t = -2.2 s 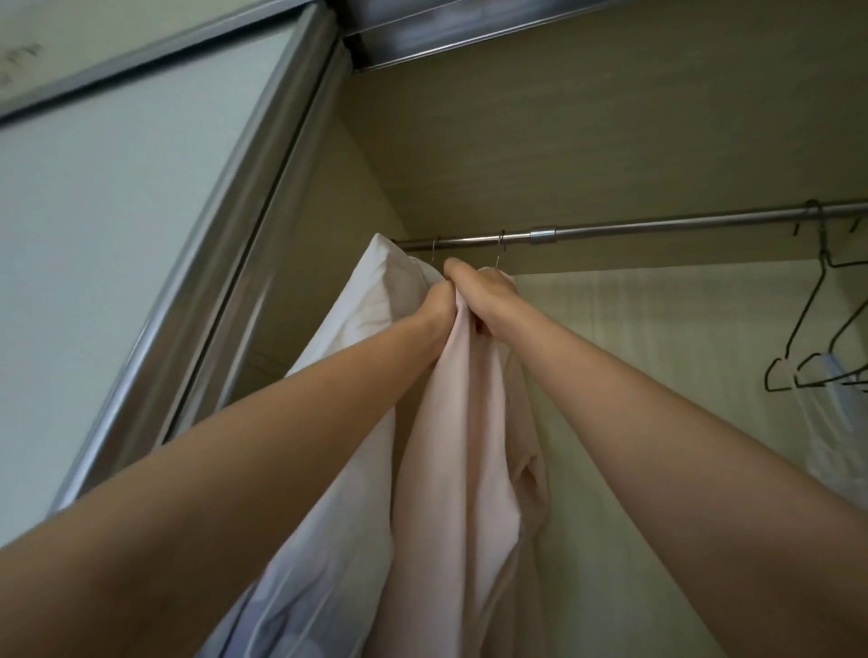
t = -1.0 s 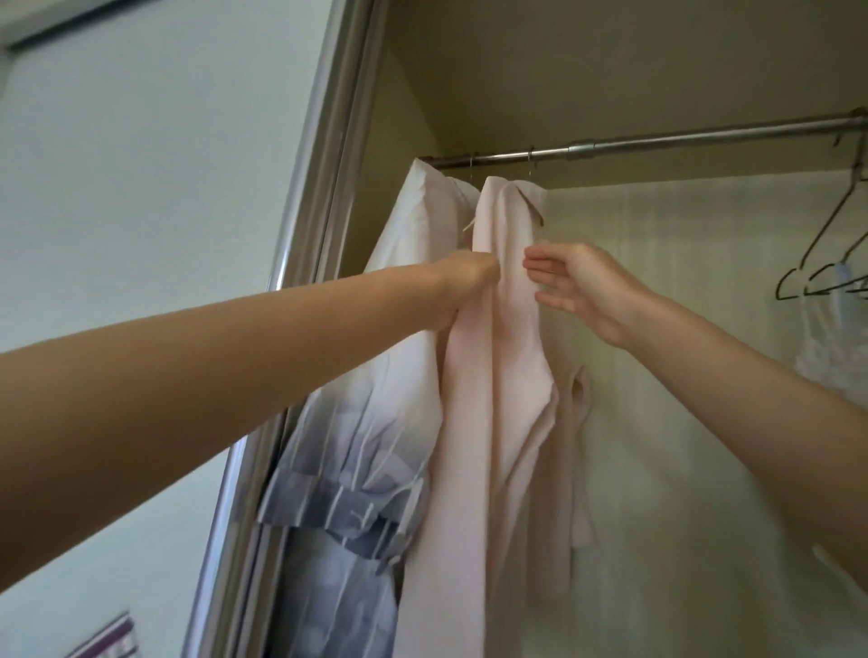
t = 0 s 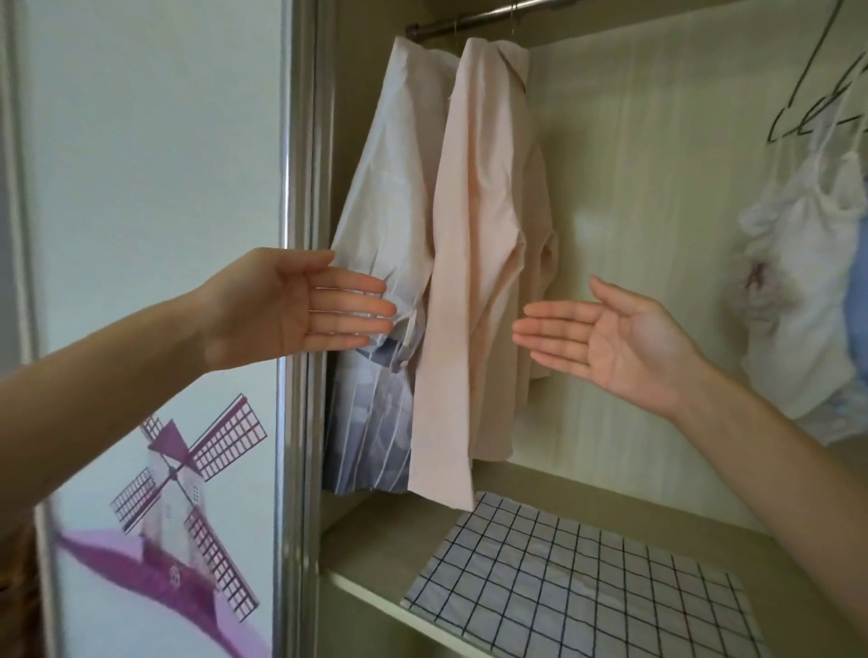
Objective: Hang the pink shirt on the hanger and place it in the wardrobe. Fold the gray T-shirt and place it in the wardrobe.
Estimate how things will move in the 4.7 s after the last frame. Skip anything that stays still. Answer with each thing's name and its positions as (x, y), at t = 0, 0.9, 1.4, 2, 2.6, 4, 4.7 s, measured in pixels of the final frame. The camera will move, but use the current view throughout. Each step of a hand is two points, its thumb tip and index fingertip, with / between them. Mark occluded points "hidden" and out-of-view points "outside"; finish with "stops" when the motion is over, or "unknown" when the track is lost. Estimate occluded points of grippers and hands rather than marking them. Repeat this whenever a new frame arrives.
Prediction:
left hand: (338, 263)/(382, 295) outside outside outside outside outside outside
right hand: (582, 280)/(523, 316) (95, 456)/(11, 517) outside outside outside outside outside

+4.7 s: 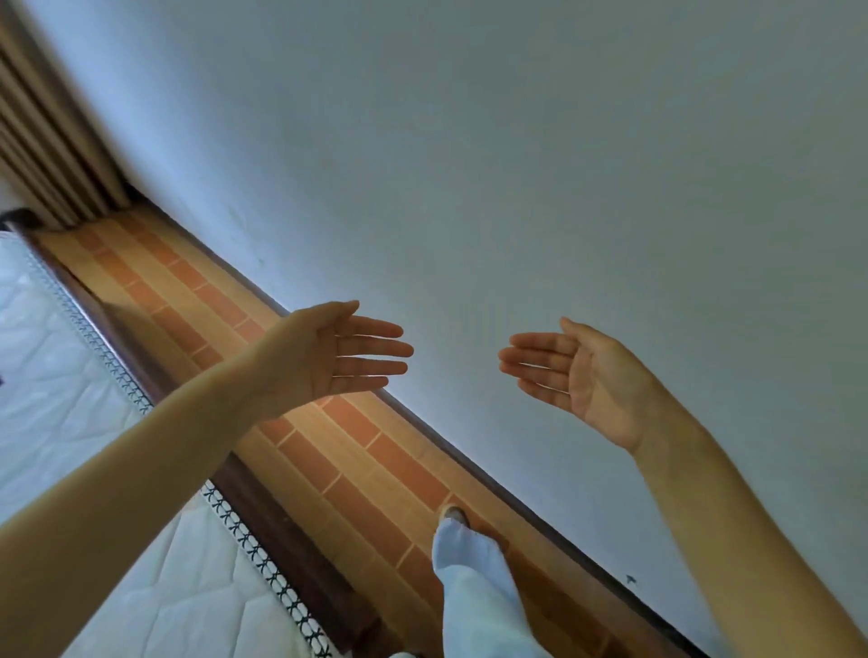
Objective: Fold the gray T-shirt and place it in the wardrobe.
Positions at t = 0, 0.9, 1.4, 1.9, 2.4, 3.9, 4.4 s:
left hand: (360, 309)/(403, 340) (102, 192)/(153, 211) outside outside outside outside outside
right hand: (557, 325)/(510, 345) (229, 159)/(210, 191) (80, 101)/(63, 131) (26, 52)/(13, 77) outside outside outside

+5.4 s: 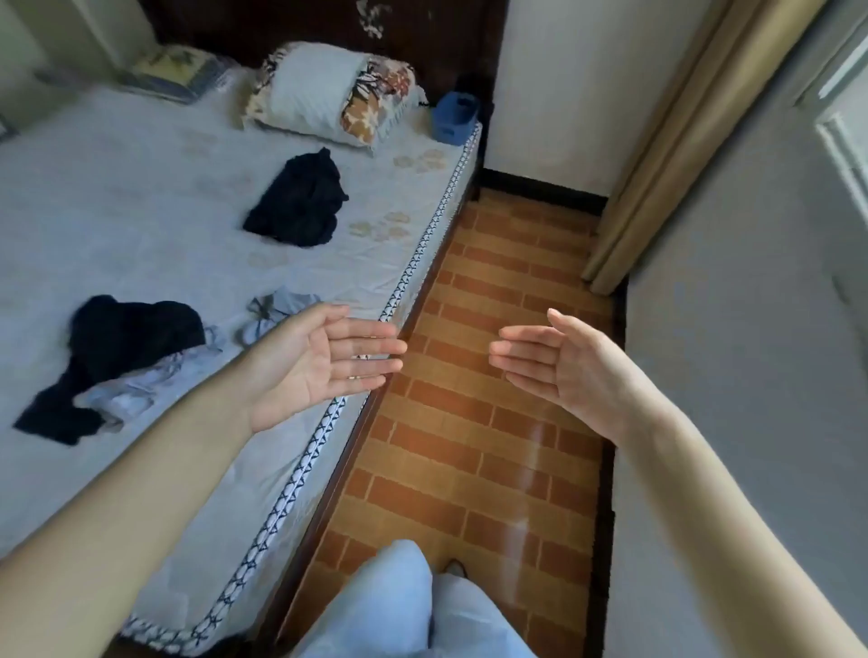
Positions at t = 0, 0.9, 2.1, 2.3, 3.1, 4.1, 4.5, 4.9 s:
gray T-shirt with cat print: (279, 315) (279, 315) (279, 315) (279, 315) (292, 329) (240, 216) (199, 124) (175, 70)
left hand: (354, 316)/(400, 341) (212, 198)/(254, 209) (245, 261)/(263, 258) (266, 284)/(279, 280) (320, 315)/(307, 325) (169, 242)/(178, 247) (46, 113)/(68, 105) (81, 39)/(51, 45)
right hand: (547, 315)/(499, 336) (320, 147)/(297, 178) (274, 215)/(274, 226) (288, 258)/(282, 264) (302, 303)/(305, 302) (249, 144)/(256, 127) (193, 13)/(210, 4) outside

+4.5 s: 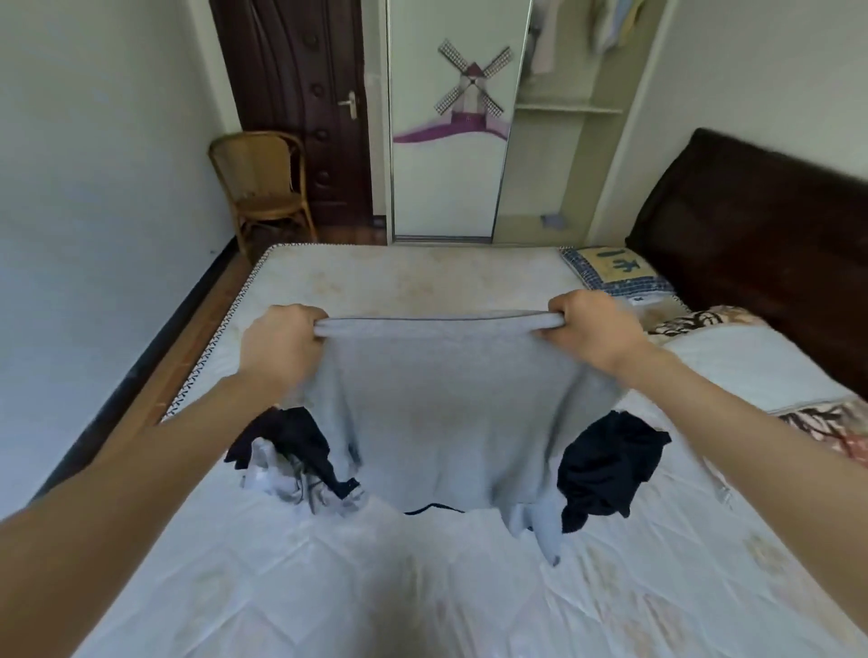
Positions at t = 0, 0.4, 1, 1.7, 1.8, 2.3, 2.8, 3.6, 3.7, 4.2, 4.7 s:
gray T-shirt with cat print: (441, 414) (446, 375) (360, 466) outside outside outside outside outside outside outside (85, 235)
left hand: (302, 343)/(318, 349) (349, 328)/(324, 318) (190, 416)/(192, 401) outside unknown
right hand: (543, 327)/(565, 336) (558, 326)/(554, 323) (435, 368)/(425, 363) outside outside outside outside outside outside outside (97, 198)/(87, 189)

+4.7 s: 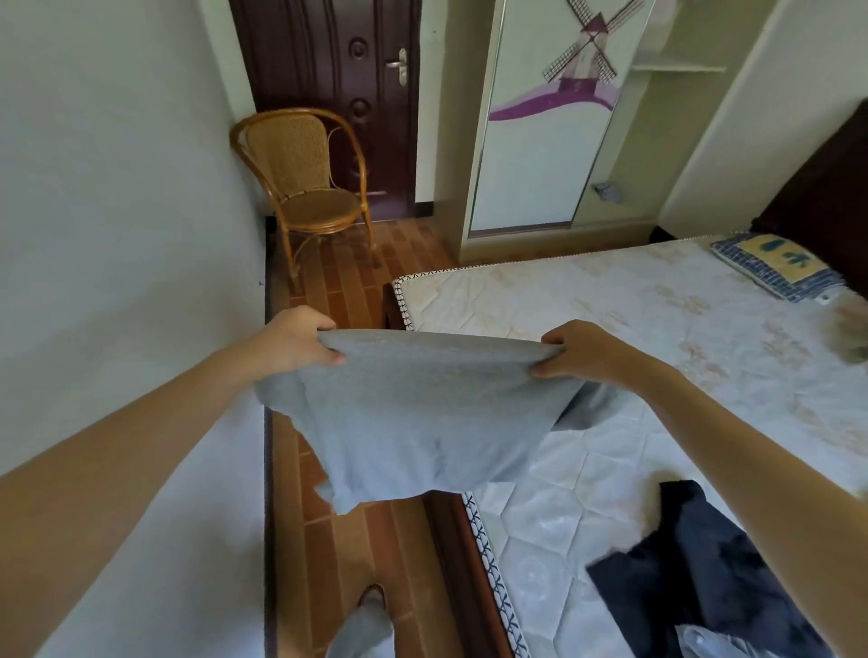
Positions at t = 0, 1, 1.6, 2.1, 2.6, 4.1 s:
gray T-shirt with cat print: (427, 410) (466, 245) (512, 216) (519, 225) (592, 192) (529, 353)
left hand: (347, 358)/(334, 359) (452, 199)/(432, 192) (494, 186)/(479, 185) (508, 202)/(505, 207) (600, 131)/(591, 128) (444, 338)/(450, 339)
right hand: (534, 371)/(550, 369) (544, 254)/(543, 256) (570, 239)/(575, 232) (564, 247)/(563, 243) (718, 177)/(710, 176) (506, 440)/(511, 429)

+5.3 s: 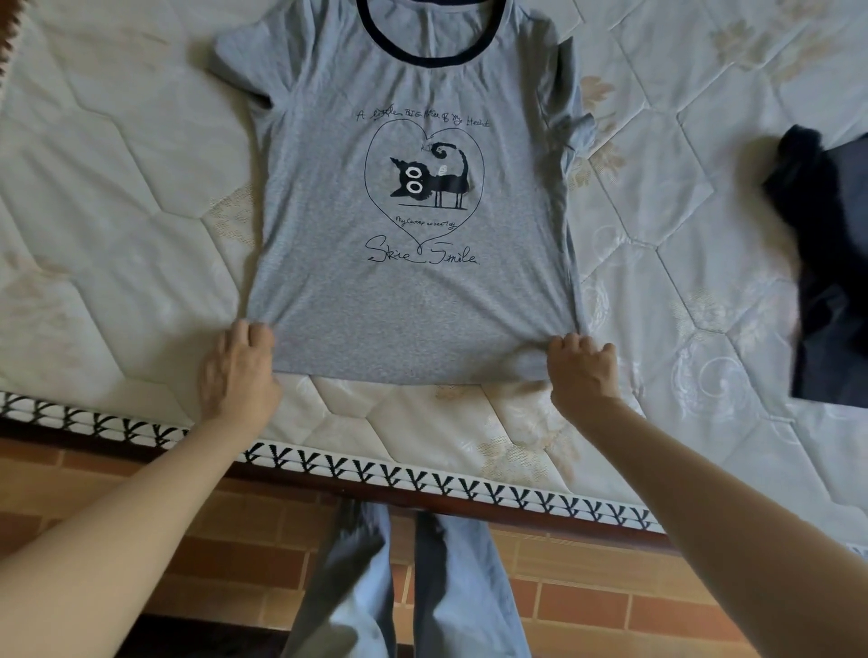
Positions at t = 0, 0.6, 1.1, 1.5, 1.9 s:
gray T-shirt with cat print: (418, 201) (418, 200) (419, 199) (427, 215) (427, 219)
left hand: (251, 380)/(263, 353) (267, 361)/(266, 355) (266, 354)/(244, 338) (232, 375)/(248, 361) (305, 381)/(320, 352)
right hand: (560, 372)/(560, 344) (593, 355)/(579, 360) (617, 373)/(614, 360) (619, 394)/(617, 388) (554, 394)/(547, 361)

